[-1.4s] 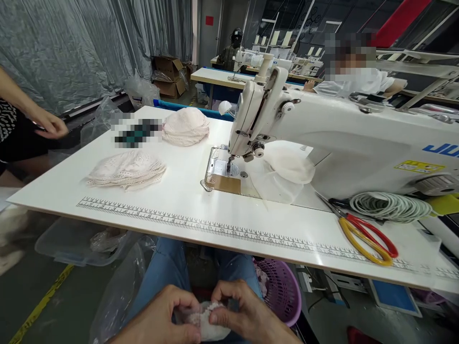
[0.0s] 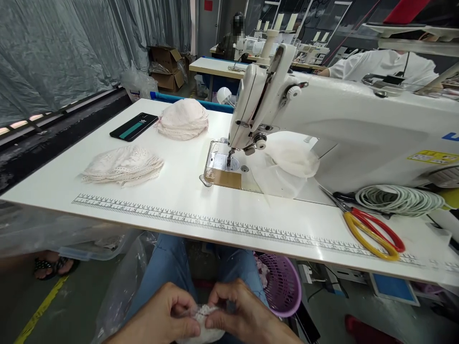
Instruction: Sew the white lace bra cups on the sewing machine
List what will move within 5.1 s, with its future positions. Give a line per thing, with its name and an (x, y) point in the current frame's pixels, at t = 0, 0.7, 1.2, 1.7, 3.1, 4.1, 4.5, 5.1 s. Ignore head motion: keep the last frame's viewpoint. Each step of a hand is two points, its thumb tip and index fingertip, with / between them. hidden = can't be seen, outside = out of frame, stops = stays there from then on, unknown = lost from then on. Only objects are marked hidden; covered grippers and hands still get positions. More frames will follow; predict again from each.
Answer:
white lace bra cup: (204, 323) (205, 323) (200, 321) (202, 309) (204, 322) (203, 330) (201, 325) (203, 330)
left hand: (202, 330)/(191, 328) (192, 340)/(193, 327) (182, 332)/(187, 324) (196, 333)/(197, 316) (205, 327)/(193, 323) outside/(186, 338) outside/(197, 339) (197, 340)/(195, 342)
right hand: (204, 326)/(208, 313) (203, 323)/(209, 317) (209, 314)/(216, 311) (200, 312)/(212, 309) (203, 319)/(212, 318) (213, 322)/(218, 320) (206, 333)/(212, 323) (204, 340)/(211, 331)

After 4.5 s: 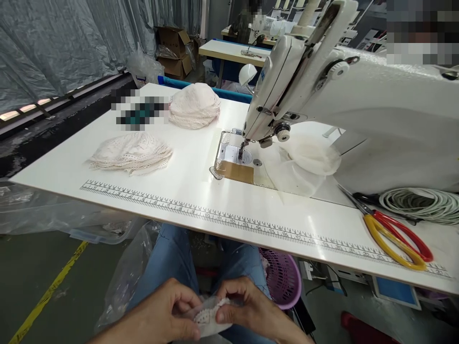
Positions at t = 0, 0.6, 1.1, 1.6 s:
left hand: (199, 341)/(203, 330) (203, 331)/(201, 332) (206, 337)/(207, 308) (215, 333)/(192, 327)
right hand: (214, 326)/(219, 316) (211, 333)/(217, 323) (202, 326)/(209, 323) (210, 338)/(220, 330)

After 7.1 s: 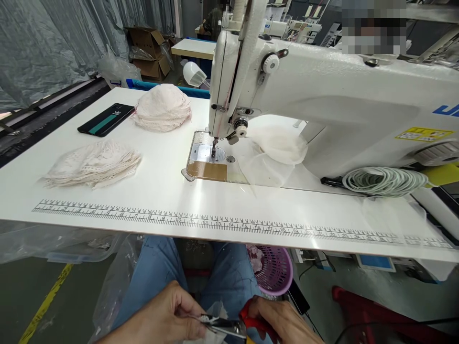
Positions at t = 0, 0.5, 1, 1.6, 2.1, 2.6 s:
white lace bra cup: (212, 327) (213, 327) (214, 327) (202, 334) (205, 334) (207, 332)
red and yellow scissors: hidden hidden (246, 316) (224, 311) stops
left hand: (215, 336)/(208, 338) (216, 339)/(206, 340) (212, 331)/(212, 327) (206, 306)/(202, 327) (210, 329)/(205, 328) (212, 333)/(211, 329)

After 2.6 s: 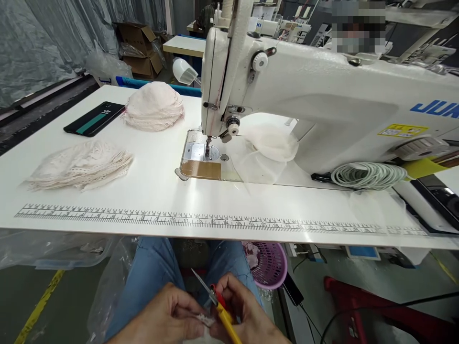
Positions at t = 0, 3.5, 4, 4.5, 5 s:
white lace bra cup: (204, 329) (202, 325) (209, 313) (217, 302) (213, 322)
red and yellow scissors: (219, 308) hidden (260, 304) (336, 210) (331, 212)
left hand: (208, 329)/(208, 326) (204, 315)/(198, 322) unknown

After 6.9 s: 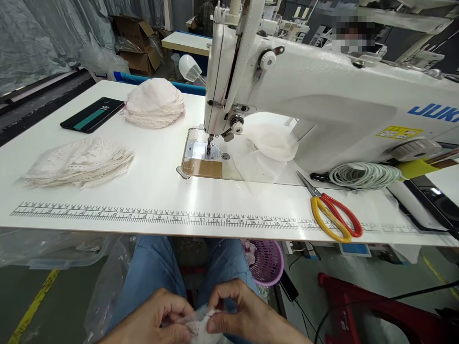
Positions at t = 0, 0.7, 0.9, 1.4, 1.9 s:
left hand: (190, 331)/(194, 335) (198, 329)/(187, 334) (197, 326)/(186, 332) (199, 331)/(187, 338) (215, 332)/(200, 333)
right hand: (201, 337)/(207, 325) (200, 327)/(204, 321) (200, 324)/(204, 322) (201, 332)/(204, 318) (204, 331)/(209, 328)

